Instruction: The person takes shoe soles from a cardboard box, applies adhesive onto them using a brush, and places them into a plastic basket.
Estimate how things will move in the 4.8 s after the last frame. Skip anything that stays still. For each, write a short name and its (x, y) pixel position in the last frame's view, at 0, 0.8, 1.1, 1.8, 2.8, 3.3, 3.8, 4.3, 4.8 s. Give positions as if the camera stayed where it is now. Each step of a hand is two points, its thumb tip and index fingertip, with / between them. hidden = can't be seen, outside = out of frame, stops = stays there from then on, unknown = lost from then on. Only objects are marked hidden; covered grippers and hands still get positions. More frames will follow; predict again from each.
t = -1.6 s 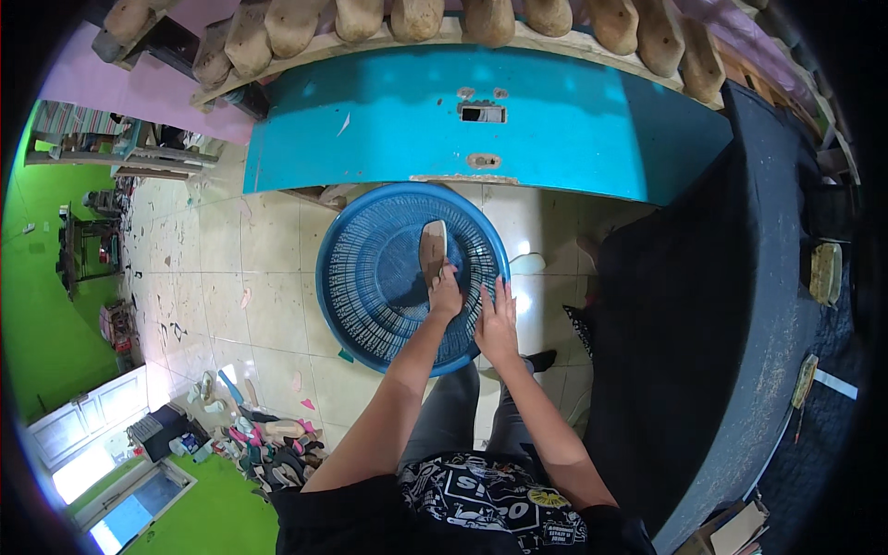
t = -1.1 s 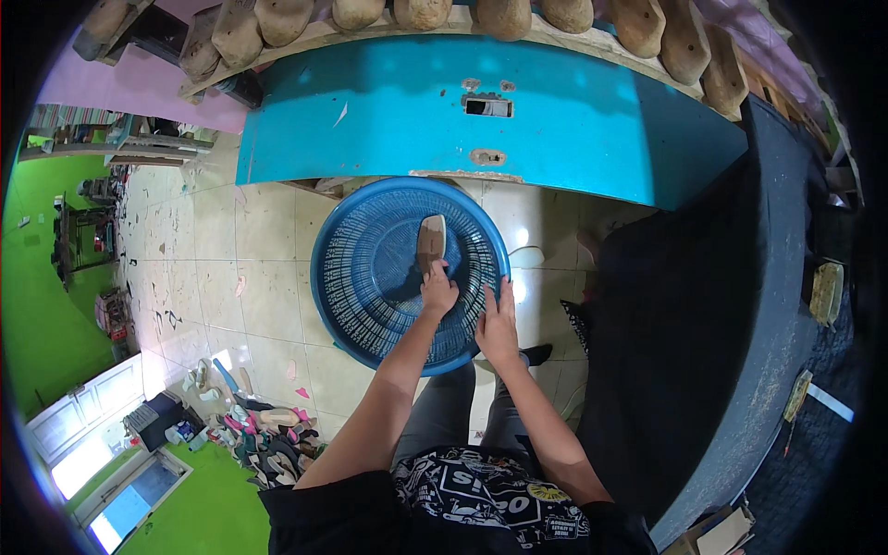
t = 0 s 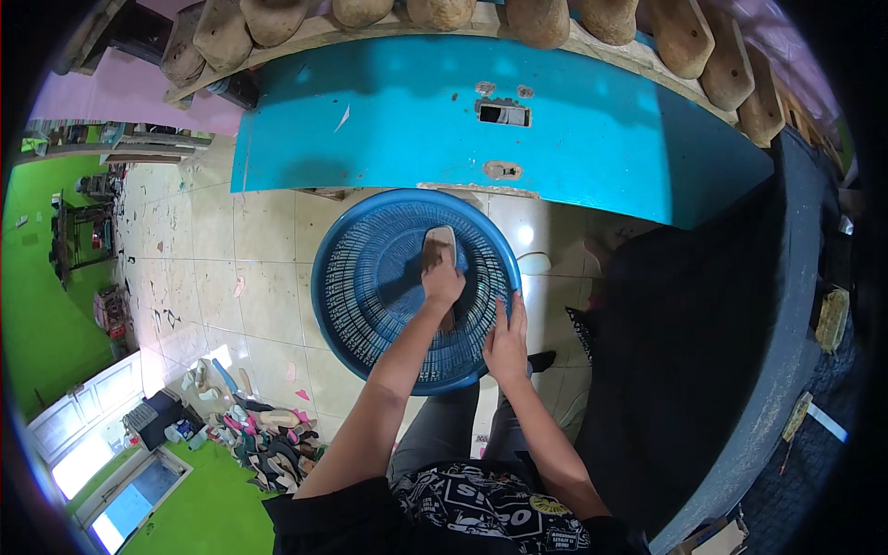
left hand: (455, 272)/(446, 252) (447, 247)/(449, 234) (440, 269)/(443, 254) (708, 436)/(726, 430) outside outside outside outside outside
right hand: (498, 329)/(504, 300) (496, 328)/(504, 298) (502, 328)/(507, 299) (682, 461)/(708, 454) outside outside outside outside outside

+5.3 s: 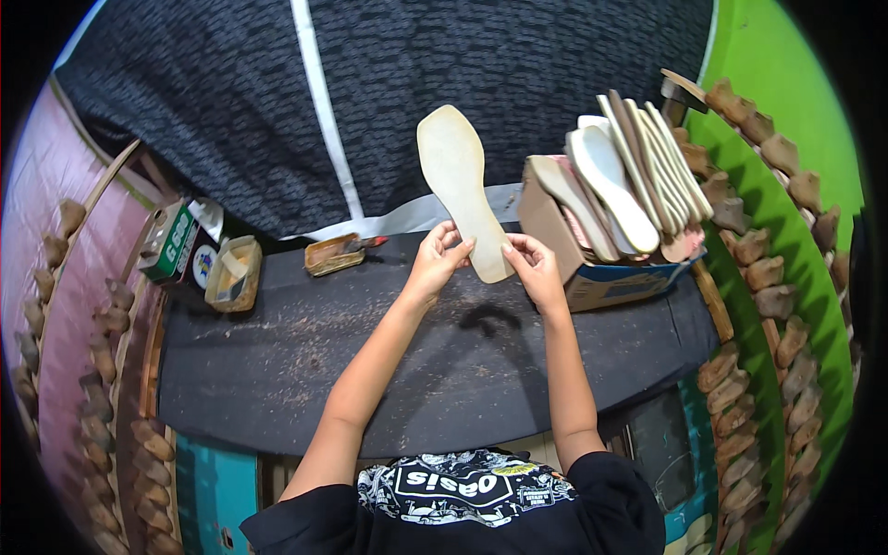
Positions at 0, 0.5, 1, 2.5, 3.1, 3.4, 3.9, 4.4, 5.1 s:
cream shoe sole with red-printed pink side: (462, 191) (353, 292) (348, 332) (359, 339) stops
glue brush with red handle: (364, 244) (364, 244) (364, 244) (366, 235) (362, 321) (356, 352) (349, 355) (386, 356) (369, 354)
left hand: (473, 239)/(469, 224) (280, 286)/(321, 280) (304, 321)/(318, 322) (317, 328)/(325, 326) (319, 335)/(324, 333) stops
right hand: (506, 247)/(502, 238) (426, 312)/(423, 302) (410, 337)/(416, 332) (386, 225)/(388, 224) (399, 304)/(391, 304) (389, 341)/(383, 337) (379, 349)/(375, 344) (415, 346)/(413, 340) (395, 346)/(394, 341)

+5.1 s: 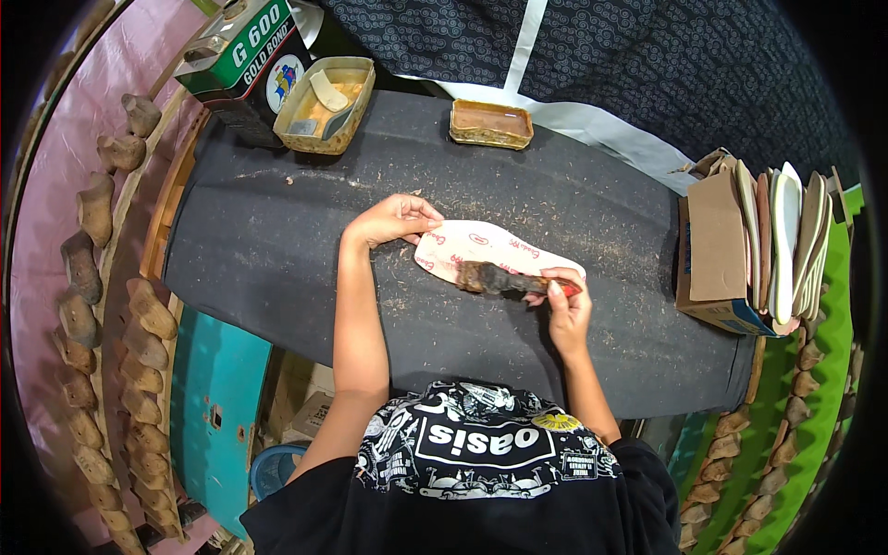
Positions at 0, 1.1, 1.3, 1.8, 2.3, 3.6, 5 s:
glue brush with red handle: (516, 282) (504, 269) (547, 277) (542, 258) (497, 255) (560, 262) (550, 237)
right hand: (553, 284)/(546, 274) (544, 265)/(536, 258) (587, 273)/(578, 266) (575, 254)/(577, 251) (518, 248)/(527, 246) (581, 252)/(587, 257) (572, 218)/(579, 223)

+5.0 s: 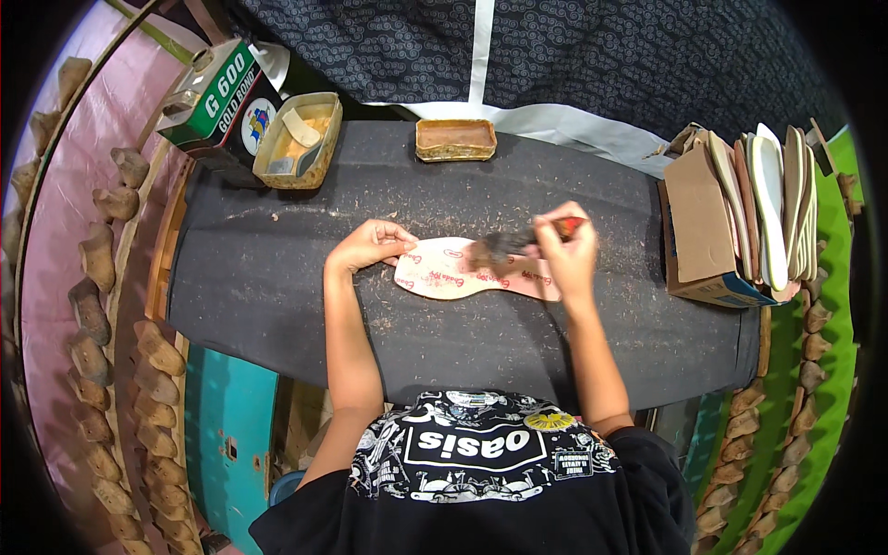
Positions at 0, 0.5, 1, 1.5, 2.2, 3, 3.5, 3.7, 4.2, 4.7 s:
cream shoe sole with red-printed pink side: (475, 271) (474, 272) (468, 261) (463, 263) (464, 262) (459, 265) (456, 267) stops
glue brush with red handle: (522, 241) (552, 248) (548, 187) (500, 130) (545, 151) (591, 270) (569, 264) (590, 271) (524, 283) (527, 279)
left hand: (411, 247)/(417, 245) (412, 249)/(416, 246) (406, 233)/(410, 230) (401, 235)/(406, 232) stops
right hand: (541, 220)/(549, 224) (568, 231)/(574, 236) (573, 173)/(577, 180) (512, 114)/(516, 120) (565, 141)/(568, 148) (609, 253)/(615, 257) (587, 248)/(593, 253) (606, 254)/(611, 259) (540, 270)/(548, 273) (541, 268)/(551, 270)

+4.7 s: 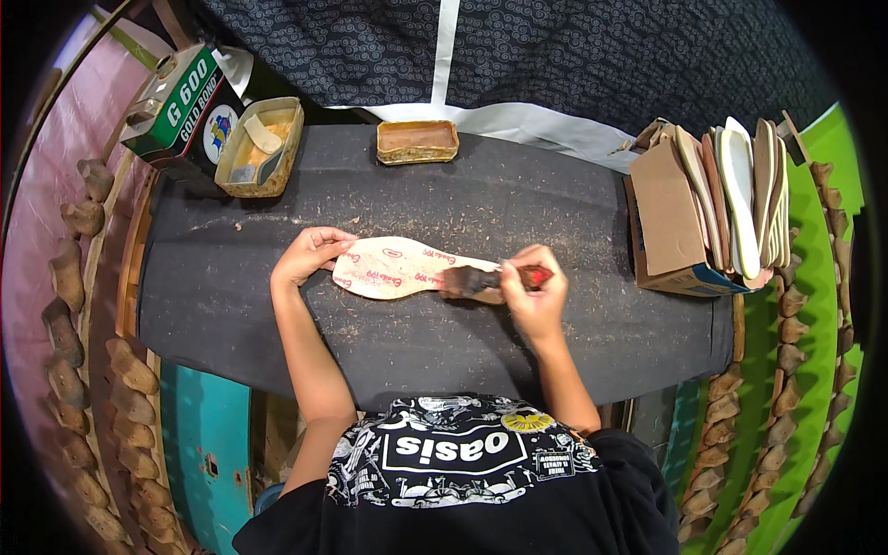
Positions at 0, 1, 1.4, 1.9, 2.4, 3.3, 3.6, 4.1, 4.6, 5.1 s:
cream shoe sole with red-printed pink side: (416, 271) (417, 272) (417, 270) (418, 267) (417, 262) (412, 266) (415, 322) (420, 450) (369, 530) (327, 541)
glue brush with red handle: (493, 279) (517, 285) (557, 284) (551, 255) (466, 138) stops
left hand: (350, 243)/(356, 242) (349, 242)/(355, 240) (349, 242)/(355, 241) (348, 238)/(355, 237) (348, 232)/(356, 225) (343, 226)/(350, 210) (335, 275)/(337, 251) (338, 440)/(330, 421) outside/(313, 549) outside/(289, 550)
right hand: (506, 267)/(517, 269) (549, 266)/(548, 271) (591, 265)/(586, 273) (590, 237)/(581, 243) (510, 135)/(495, 139) (491, 142)/(486, 137) (385, 241)/(383, 247) (359, 423)/(361, 416) (319, 522)/(322, 517) (287, 531)/(291, 527)

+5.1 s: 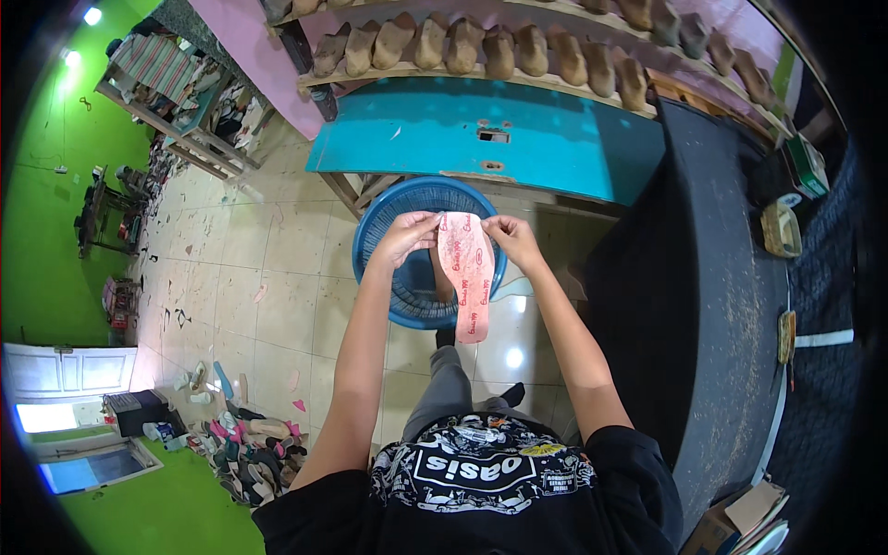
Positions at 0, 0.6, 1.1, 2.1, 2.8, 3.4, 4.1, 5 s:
cream shoe sole with red-printed pink side: (469, 273) (441, 259) (448, 263) (446, 247) (446, 247) hidden hidden hidden
left hand: (438, 217)/(444, 219) (428, 229)/(432, 232) (433, 231)/(435, 237) (471, 270)/(474, 261) (697, 431)/(708, 425) (729, 547)/(742, 541) (737, 549)/(744, 543) (812, 388)/(814, 387)
right hand: (484, 224)/(483, 228) (457, 235)/(457, 240) (461, 238)/(463, 240) (498, 274)/(497, 271) (699, 456)/(706, 450) outside outside (737, 502)/(747, 506)

